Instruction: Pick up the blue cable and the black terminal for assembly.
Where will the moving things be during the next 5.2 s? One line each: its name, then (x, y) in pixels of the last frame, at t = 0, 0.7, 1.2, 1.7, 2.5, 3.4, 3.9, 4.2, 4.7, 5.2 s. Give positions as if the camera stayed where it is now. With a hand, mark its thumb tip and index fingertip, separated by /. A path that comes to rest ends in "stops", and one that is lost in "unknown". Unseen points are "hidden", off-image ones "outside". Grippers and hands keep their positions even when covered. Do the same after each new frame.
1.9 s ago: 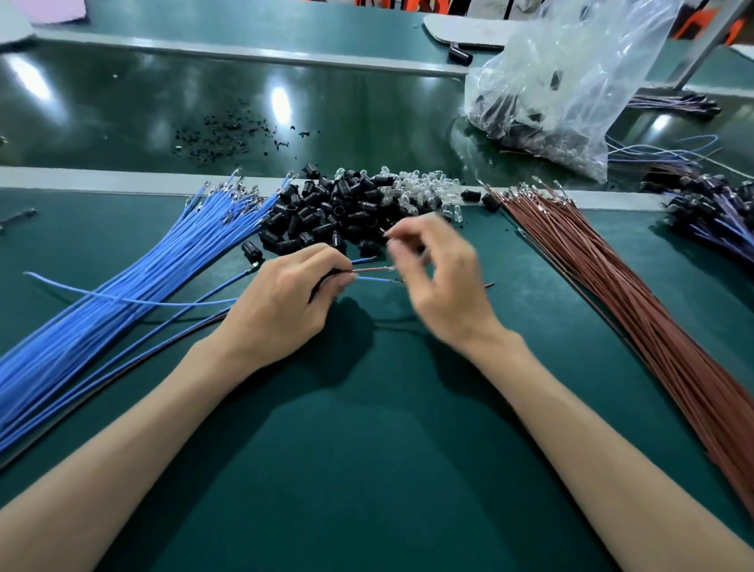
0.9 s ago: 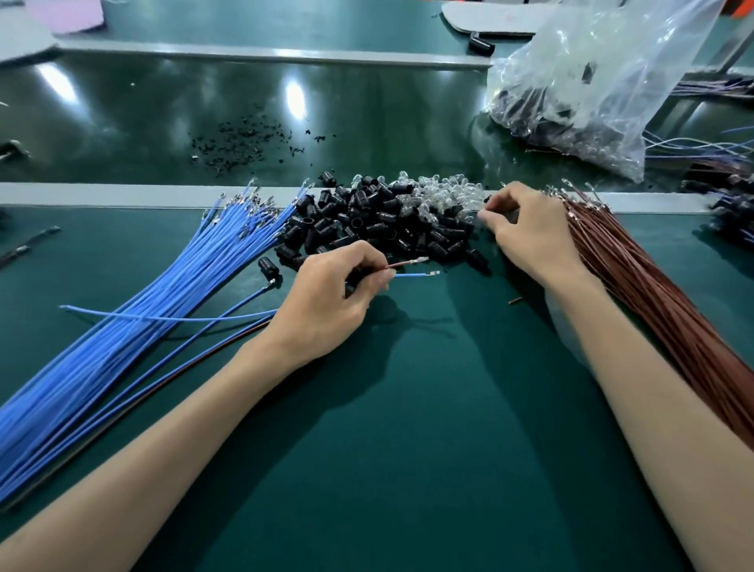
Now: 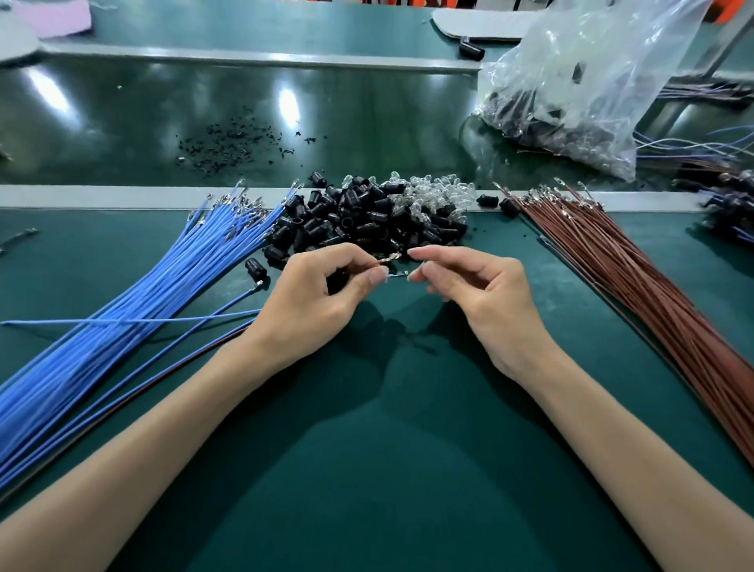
blue cable: (206, 317) (209, 318) (206, 318) (208, 317) (213, 317) (215, 317) (214, 315) (216, 318) (217, 320) (220, 331)
brown cable: (212, 346) (220, 348) (218, 348) (220, 348) (221, 347) (222, 348) (222, 348) (224, 346) (226, 345) (228, 353)
black terminal housing: (337, 281) (352, 296) (349, 297) (352, 301) (353, 301) (349, 301) (356, 309) (354, 305) (349, 300) hidden
transparent terminal insert: (409, 274) (405, 276) (410, 276) (406, 282) (409, 287) (404, 290) (409, 296) (406, 287) stops
left hand: (385, 271)/(386, 280) (401, 282)/(395, 287) (399, 281)/(397, 284) (400, 287)/(399, 289) (398, 290)/(403, 291) (398, 293)/(404, 295) (395, 295)/(400, 295) (398, 292)/(400, 294) (410, 281)/(409, 272) (399, 262)/(403, 251)
right hand: (419, 267)/(412, 252) (406, 278)/(403, 281) (417, 274)/(407, 259) (409, 291)/(404, 271) (407, 285)/(402, 266) (404, 292)/(396, 278) (408, 295)/(398, 288) (410, 288)/(397, 280) (402, 288)/(404, 253) (409, 282)/(415, 257)

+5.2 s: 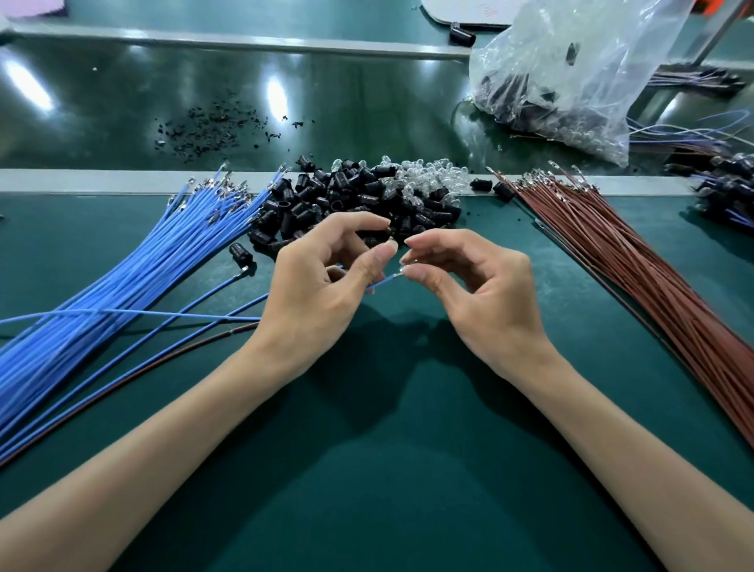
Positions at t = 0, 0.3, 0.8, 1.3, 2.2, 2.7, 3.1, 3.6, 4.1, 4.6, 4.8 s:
blue cable: (200, 316) (200, 316) (204, 321) (199, 324) (205, 327) (205, 328) (204, 329) (155, 318) (146, 324) (382, 292) (222, 322)
brown cable: (210, 340) (210, 337) (214, 345) (198, 345) (193, 339) (379, 260) (204, 335) (270, 316) (327, 300) (378, 286) (238, 352)
black terminal housing: hidden hidden hidden hidden (355, 280) (349, 266) (371, 266) (396, 267) (407, 292) (406, 281) hidden
transparent terminal insert: (404, 268) (407, 264) (407, 262) (405, 269) (409, 256) (408, 258) (408, 257) (418, 263) (426, 292) hidden hidden
left hand: (391, 243)/(396, 230) (389, 244)/(403, 250) (398, 241)/(412, 269) (401, 257)/(402, 288) (374, 275)/(355, 294) (363, 285)/(352, 285) (366, 257)/(364, 285) (396, 261)/(389, 293) (399, 289)/(392, 323) (389, 285)/(375, 320) (374, 257)/(372, 285)
right hand: (402, 264)/(408, 236) (408, 260)/(415, 233) (413, 262)/(421, 235) (409, 269)/(415, 240) (414, 258)/(418, 241) (412, 263)/(414, 244) (411, 262)/(413, 245) (399, 279)/(404, 242) (381, 303)/(374, 281) (389, 290)/(387, 283) (440, 234)/(441, 222)

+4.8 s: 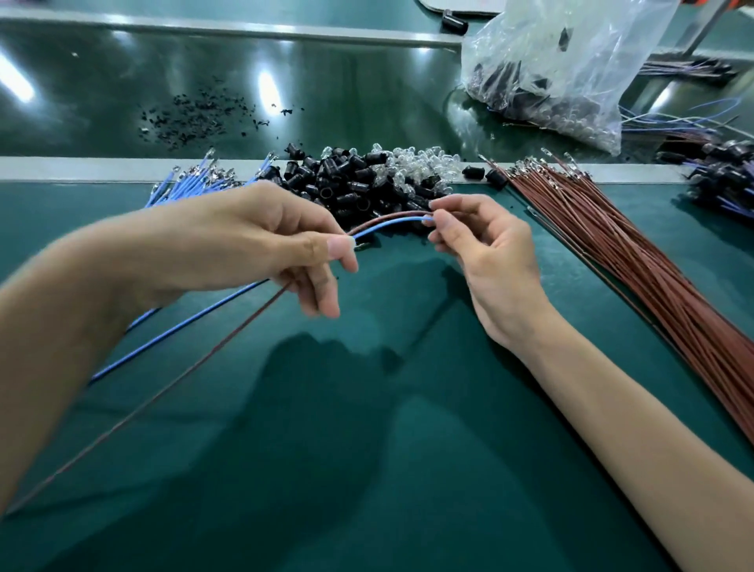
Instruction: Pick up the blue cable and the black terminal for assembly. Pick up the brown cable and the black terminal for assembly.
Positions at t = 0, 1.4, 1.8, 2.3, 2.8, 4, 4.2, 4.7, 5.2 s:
blue cable: (206, 311) (396, 413) stops
brown cable: (224, 342) (401, 413) stops
black terminal housing: (362, 234) (362, 234) (353, 235) (346, 207) (349, 235) (356, 230) (353, 231) (370, 235) (366, 226)
brown cable: hidden hidden (645, 318) (480, 253) (350, 281) (553, 207) (553, 210) (552, 229) (543, 234)
left hand: (362, 241)/(361, 271) (361, 249)/(356, 214) (368, 234)/(353, 222) (361, 216)/(366, 206) (357, 245)/(376, 240) (363, 244)/(362, 218) (362, 244)/(362, 227) (371, 246)/(378, 227) (370, 229)/(373, 210)
right hand: (432, 220)/(432, 208) (439, 236)/(427, 216) (538, 229)/(546, 229) (429, 120)/(425, 123) (447, 132)/(435, 139) (424, 192)/(438, 180) (414, 197)/(426, 189) (392, 215)/(399, 215) (426, 188)/(426, 191)

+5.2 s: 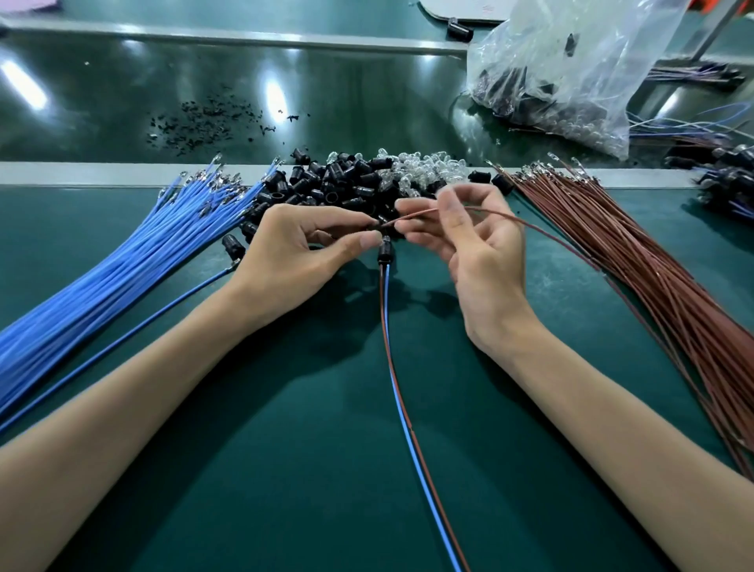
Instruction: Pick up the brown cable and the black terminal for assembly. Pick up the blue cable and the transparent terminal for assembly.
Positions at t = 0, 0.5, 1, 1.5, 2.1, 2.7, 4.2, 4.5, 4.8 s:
black terminal housing: (375, 230) (368, 238) (373, 235) (370, 235) (401, 277) (394, 267) (372, 252) (355, 227) (355, 229)
brown cable: (554, 238) (523, 210) (442, 211) (394, 222) (238, 297) (229, 306) (217, 306) (210, 306) (207, 307)
blue cable: (171, 335) (171, 335) (171, 335) (171, 335) (171, 335) (179, 329) (560, 232) (600, 216) (564, 206)
left hand: (378, 233)/(381, 214) (382, 240)/(379, 224) (375, 235)/(371, 221) (375, 235)/(372, 220) (396, 270)/(393, 268) (395, 255)/(392, 254) (380, 257)/(377, 243) (363, 229)/(360, 216) (364, 231)/(362, 215)
right hand: (435, 192)/(434, 195) (430, 201)/(435, 221) (413, 206)/(420, 221) (461, 193)/(447, 203) (318, 235)/(289, 235) (395, 229)/(386, 228) (401, 241)/(397, 239) (415, 212)/(417, 215) (410, 212)/(402, 212)

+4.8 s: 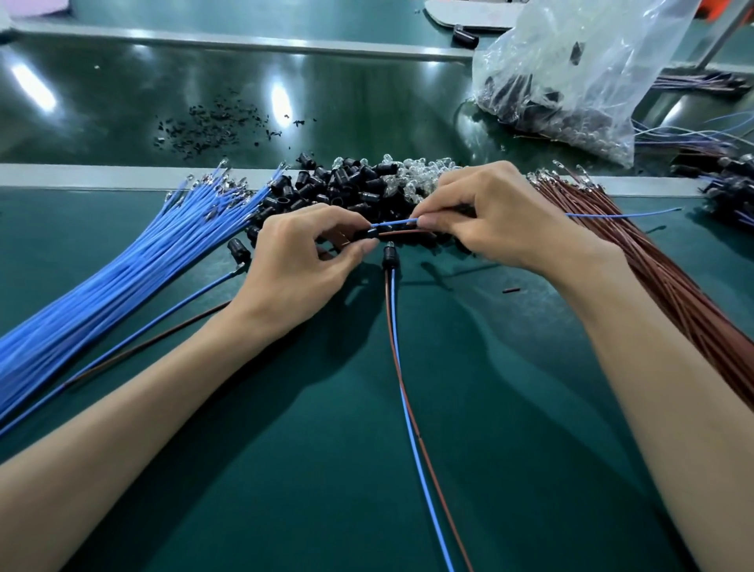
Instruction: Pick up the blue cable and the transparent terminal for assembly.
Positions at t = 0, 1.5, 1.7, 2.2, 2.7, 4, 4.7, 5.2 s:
brown cable: (214, 311) (215, 305) (214, 305) (214, 300) (214, 299) (213, 293) (196, 298) (199, 297)
blue cable: (571, 216) (558, 234) (557, 238) (558, 238) (572, 234) (410, 234) (411, 230) (426, 229)
left hand: (371, 237)/(369, 221) (376, 248)/(374, 228) (376, 250)/(373, 230) (374, 251)/(372, 230) (380, 251)/(377, 227) (363, 238)/(362, 224) (352, 229)/(355, 215) (360, 229)/(359, 215)
right hand: (416, 219)/(409, 219) (401, 230)/(404, 239) (398, 232)/(398, 244) (398, 235)/(395, 247) (403, 230)/(401, 235) (425, 251)/(414, 224) (418, 249)/(407, 222) (446, 246)/(426, 205)

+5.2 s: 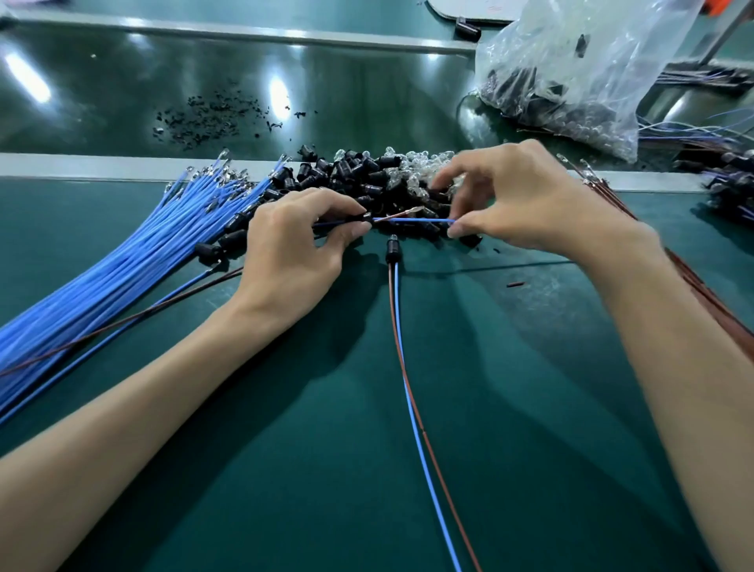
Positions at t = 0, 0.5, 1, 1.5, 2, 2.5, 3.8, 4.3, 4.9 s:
black terminal housing: (362, 221) (370, 225) (396, 244) (387, 241) (373, 238) (369, 225) (346, 241) (345, 248) (339, 244)
brown cable: (200, 289) (202, 295) (217, 285) (214, 272) (203, 305) (206, 302) (196, 312) (189, 313) (194, 310)
blue cable: (430, 221) (415, 227) (415, 241) (412, 251) (390, 239) (249, 258) (195, 282) (187, 286) (194, 284)
transparent terminal insert: hidden hidden hidden hidden hidden hidden hidden (425, 175) (442, 185)
left hand: (363, 222)/(362, 207) (372, 230)/(370, 215) (394, 238)/(396, 231) (380, 224)/(393, 240) (372, 235)/(371, 231) (370, 226)/(372, 216) (378, 228)/(378, 214) (381, 236)/(376, 239) (379, 232)/(373, 231)
right hand: (449, 239)/(430, 198) (462, 246)/(446, 222) (449, 257)/(438, 241) (444, 266)/(429, 254) (451, 252)/(436, 240) (456, 240)/(439, 224) (395, 220)/(390, 212) (422, 182)/(419, 164) (423, 192)/(419, 178)

